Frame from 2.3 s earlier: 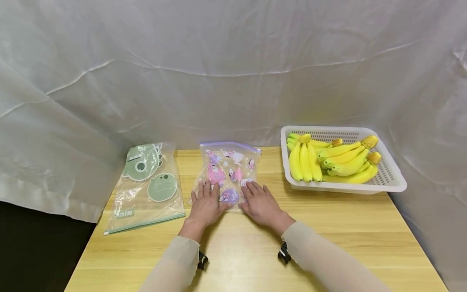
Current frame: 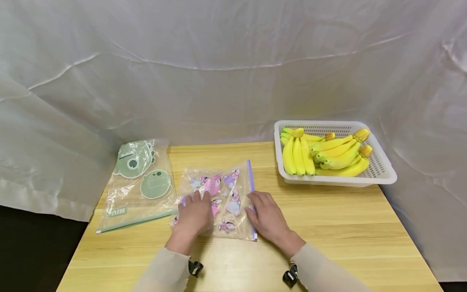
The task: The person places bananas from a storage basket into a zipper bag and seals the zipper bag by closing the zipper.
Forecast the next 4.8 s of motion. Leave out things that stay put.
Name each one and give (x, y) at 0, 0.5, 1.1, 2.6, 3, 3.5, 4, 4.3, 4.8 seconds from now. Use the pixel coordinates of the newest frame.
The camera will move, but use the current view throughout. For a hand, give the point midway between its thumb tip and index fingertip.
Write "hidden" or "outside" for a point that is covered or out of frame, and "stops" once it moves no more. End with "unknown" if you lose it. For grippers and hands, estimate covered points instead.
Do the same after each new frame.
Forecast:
clear zipper bag with purple zipper and pink cartoon print: (219, 200) (216, 200) (213, 198) (238, 176) (231, 182) (238, 177) (237, 194) (233, 186) (237, 181)
left hand: (210, 204) (255, 197) (246, 192) (217, 171) (199, 177) (212, 167) (210, 185) (204, 179) (215, 173)
right hand: (249, 202) (266, 200) (259, 193) (263, 165) (268, 168) (268, 166) (262, 170) (266, 163) (264, 160)

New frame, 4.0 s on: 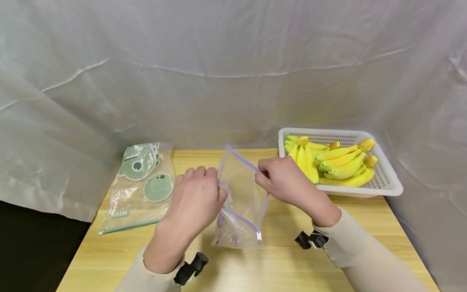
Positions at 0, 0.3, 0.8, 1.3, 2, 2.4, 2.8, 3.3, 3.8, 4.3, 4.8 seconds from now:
clear zipper bag with purple zipper and pink cartoon print: (240, 200) (236, 191) (240, 187) (239, 186) (240, 186) (242, 187) (242, 187) (243, 188) (235, 193) (235, 194) (238, 192)
large yellow banana bunch: (344, 161) (344, 161) (344, 161) (344, 161) (344, 161) (351, 159) (350, 158) (351, 156) (348, 158) (350, 154) (359, 161)
left hand: (213, 190) (207, 184) (219, 178) (220, 177) (223, 177) (221, 179) (221, 181) (222, 182) (221, 180) (222, 179) (229, 177)
right hand: (266, 176) (269, 169) (267, 167) (263, 169) (303, 153) (313, 154) (316, 156) (329, 153) (349, 156) (336, 165) (300, 166)

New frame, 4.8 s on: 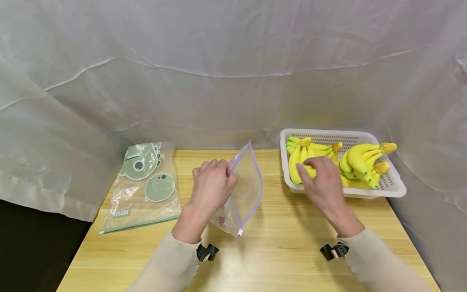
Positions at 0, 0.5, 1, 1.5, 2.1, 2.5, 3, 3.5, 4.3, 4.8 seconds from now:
clear zipper bag with purple zipper and pink cartoon print: (239, 193) (242, 191) (248, 189) (247, 202) (239, 196) (240, 198) (255, 195) (241, 200) (256, 194) (254, 193)
left hand: (230, 177) (222, 184) (222, 182) (215, 199) (230, 186) (232, 183) (217, 187) (210, 182) (227, 177) (231, 177)
right hand: (302, 167) (271, 188) (281, 180) (278, 180) (273, 182) (261, 188) (282, 166) (256, 173) (274, 169) (272, 167)

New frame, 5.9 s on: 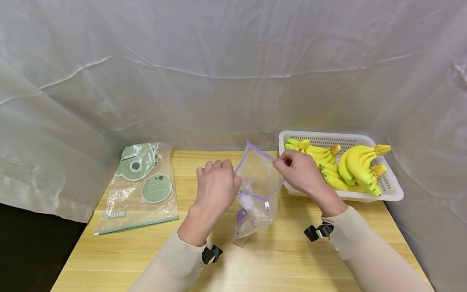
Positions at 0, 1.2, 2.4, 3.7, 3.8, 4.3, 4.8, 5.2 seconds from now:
small yellow banana bunch: (302, 149) (299, 159) (305, 167) (302, 163) (302, 163) (305, 149) (287, 156) (287, 187)
left hand: (233, 178) (233, 181) (232, 181) (236, 180) (236, 180) (237, 180) (240, 179) (243, 179)
right hand: (280, 164) (297, 174) (316, 164) (304, 175) (305, 174) (310, 161) (297, 162) (293, 189)

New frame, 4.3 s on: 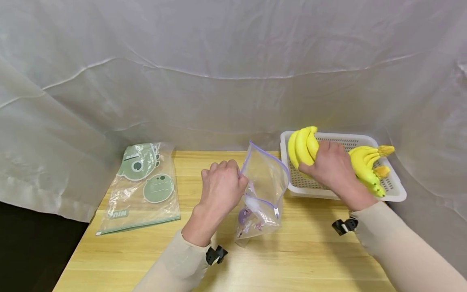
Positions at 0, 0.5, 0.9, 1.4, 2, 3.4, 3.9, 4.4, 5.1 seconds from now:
clear zipper bag with purple zipper and pink cartoon print: (260, 195) (262, 200) (256, 201) (251, 207) (246, 188) (244, 197) (252, 191) (255, 195) (257, 195)
small yellow banana bunch: (306, 149) (289, 156) (290, 187) (277, 198) (267, 183) (241, 201) (250, 197) (253, 198) (254, 198)
left hand: (239, 180) (242, 179) (245, 179) (249, 180) (255, 179) (223, 183) (221, 173) stops
right hand: (312, 161) (299, 161) (295, 189) (278, 197) (267, 171) (282, 188) (285, 164) (284, 169) (289, 163)

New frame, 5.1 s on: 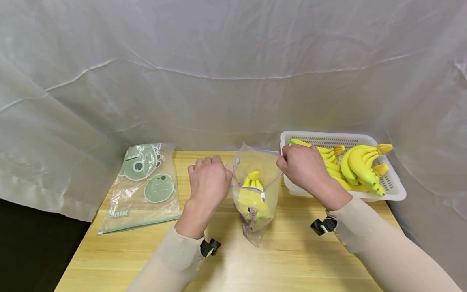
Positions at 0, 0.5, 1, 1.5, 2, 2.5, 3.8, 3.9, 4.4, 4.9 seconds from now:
small yellow banana bunch: (253, 196) (253, 196) (253, 196) (253, 196) (252, 196) (252, 196) (253, 195) (253, 195) (253, 197) (258, 205)
large yellow banana bunch: (362, 165) (362, 165) (359, 165) (359, 164) (352, 155) (330, 159) (321, 149) (315, 147) (269, 158) (285, 180)
left hand: (223, 173) (229, 174) (230, 175) (232, 177) (231, 177) (230, 179) (232, 175) (233, 174) (237, 173) (244, 173)
right hand: (288, 162) (299, 154) (345, 154) (349, 157) (358, 154) (338, 149) (325, 151) (320, 150) (273, 156) (278, 176)

